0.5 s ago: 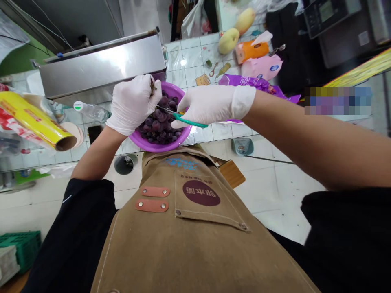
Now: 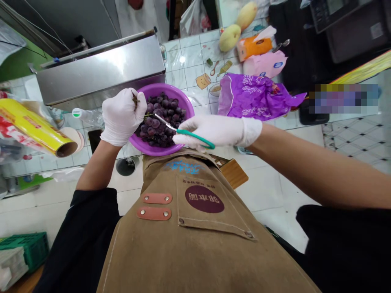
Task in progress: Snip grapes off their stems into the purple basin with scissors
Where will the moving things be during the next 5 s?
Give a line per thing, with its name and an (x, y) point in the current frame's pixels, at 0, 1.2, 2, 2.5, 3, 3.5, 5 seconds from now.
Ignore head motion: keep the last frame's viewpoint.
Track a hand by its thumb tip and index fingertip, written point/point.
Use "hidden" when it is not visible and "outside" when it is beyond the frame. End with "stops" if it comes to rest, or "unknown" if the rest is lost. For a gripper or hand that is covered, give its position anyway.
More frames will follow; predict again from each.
scissors with green and yellow handles: (179, 132) (169, 133) (172, 139) (166, 136) (168, 138) (167, 142) (176, 137)
bunch of dark purple grapes on a stem: (153, 128) (150, 119) (148, 122) (146, 126) (152, 130) (151, 134) (150, 130)
left hand: (141, 91)/(137, 104) (140, 112)/(141, 112) (136, 110)/(139, 113) (130, 109)/(135, 113) (142, 121)/(143, 123) (138, 124)/(140, 127) (131, 125)/(139, 126)
right hand: (166, 148)/(190, 145) (151, 139)/(172, 143) (156, 137)/(166, 153) (151, 148)/(170, 149) (154, 149)/(177, 147) (157, 152)/(178, 148) (163, 134)/(170, 151)

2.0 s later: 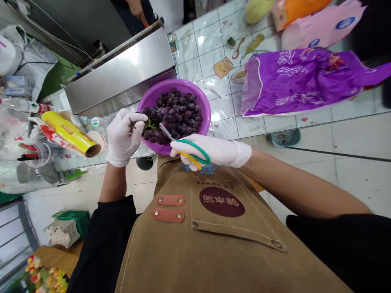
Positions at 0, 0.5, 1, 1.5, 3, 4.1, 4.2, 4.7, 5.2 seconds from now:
scissors with green and yellow handles: (180, 146) (175, 143) (177, 144) (177, 147) (185, 143) (172, 140) stops
bunch of dark purple grapes on a stem: (155, 129) (151, 135) (158, 139) (157, 142) (156, 138) (158, 142) (158, 142) (161, 142) (163, 142)
left hand: (142, 120)/(146, 121) (133, 123)/(142, 122) (145, 134)/(150, 132) (142, 136)/(148, 135) (135, 138)/(146, 135) (140, 140)/(153, 138) (141, 140)/(153, 138) (146, 142)/(151, 138) (149, 143)/(153, 140)
right hand: (163, 145)/(175, 159) (158, 156)/(179, 155) (162, 155)/(186, 153) (167, 158)/(188, 154) (171, 141)/(179, 157) (166, 148)/(177, 147) (168, 147)/(178, 147) (170, 152)/(180, 153) (170, 148)/(180, 151)

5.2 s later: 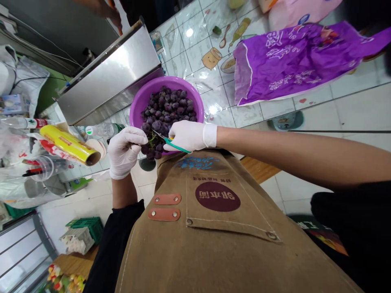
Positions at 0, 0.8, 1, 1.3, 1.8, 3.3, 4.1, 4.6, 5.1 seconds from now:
scissors with green and yellow handles: (168, 141) (173, 146) (172, 147) (181, 143) (181, 141) (181, 140) (180, 145) (177, 141) (174, 137)
left hand: (139, 146)/(144, 142) (145, 153)/(149, 148) (139, 152)/(145, 147) (129, 150)/(138, 152) (134, 147)/(139, 148) (94, 144)/(124, 144) (52, 156)/(96, 146) (52, 162)/(101, 150) (66, 149)/(107, 147)
right hand: (165, 147)/(175, 149) (168, 154)/(182, 156) (170, 154)/(180, 158) (174, 153)/(187, 154) (177, 150)/(185, 145) (182, 143)/(186, 145) (170, 156)/(187, 154) unknown

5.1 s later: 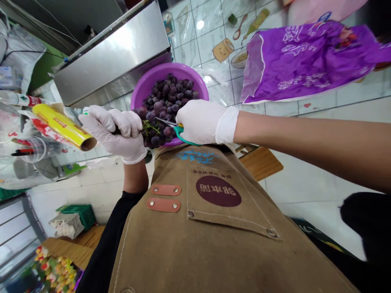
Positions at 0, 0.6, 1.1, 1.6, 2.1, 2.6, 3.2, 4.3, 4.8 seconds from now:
scissors with green and yellow handles: (177, 128) (191, 130) (186, 134) (166, 135) (158, 104) (147, 86) hidden (174, 148) (165, 140)
bunch of dark purple grapes on a stem: (155, 129) (151, 124) (146, 126) (140, 122) (129, 123) (145, 119) (92, 136) (139, 128) (146, 125)
left hand: (61, 121)/(106, 128) (50, 120)/(99, 129) (53, 104)/(94, 121) outside/(81, 123) outside/(88, 131) unknown
right hand: (179, 131)/(182, 128) (176, 145)/(198, 146) (174, 151)/(196, 144) (151, 155)/(176, 148) (140, 133)/(156, 124) (117, 113)/(133, 89) unknown

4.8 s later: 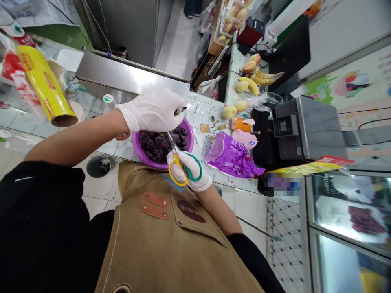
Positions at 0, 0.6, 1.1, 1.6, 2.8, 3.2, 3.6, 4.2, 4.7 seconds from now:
scissors with green and yellow handles: (178, 156) (178, 149) (180, 149) (188, 156) (185, 156) (189, 158) (189, 156) (185, 154) (184, 155)
bunch of dark purple grapes on a stem: (162, 138) (161, 136) (159, 135) (163, 140) (167, 145) (166, 146) (168, 147) (167, 147) (164, 148)
left hand: (178, 112)/(172, 115) (175, 105)/(172, 112) (171, 108)/(168, 114) (175, 113)/(172, 119) (180, 125)/(177, 131) (178, 126)/(175, 130) (179, 126)/(176, 133) (177, 125)/(176, 130) (177, 126)/(173, 128)
right hand: (179, 149)/(167, 163) (177, 137)/(165, 153) (176, 138)/(166, 152) (180, 155)/(180, 164) (174, 161)/(184, 167) (180, 162)/(191, 168) (180, 161)/(191, 167) (177, 162)/(191, 163) (176, 159)/(182, 164)

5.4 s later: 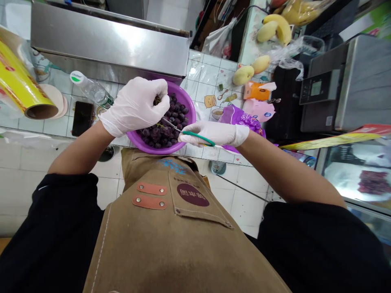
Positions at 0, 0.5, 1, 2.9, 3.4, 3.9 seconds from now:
scissors with green and yellow handles: (186, 133) (189, 128) (184, 145) (103, 145) (105, 142) (145, 132)
bunch of dark purple grapes on a stem: (158, 130) (160, 130) (157, 132) hidden hidden outside
right hand: (175, 143)/(192, 144) (176, 138)/(194, 137) (175, 145)/(180, 160) (107, 143)/(104, 136) (94, 147)/(91, 135) (129, 142)/(129, 124)

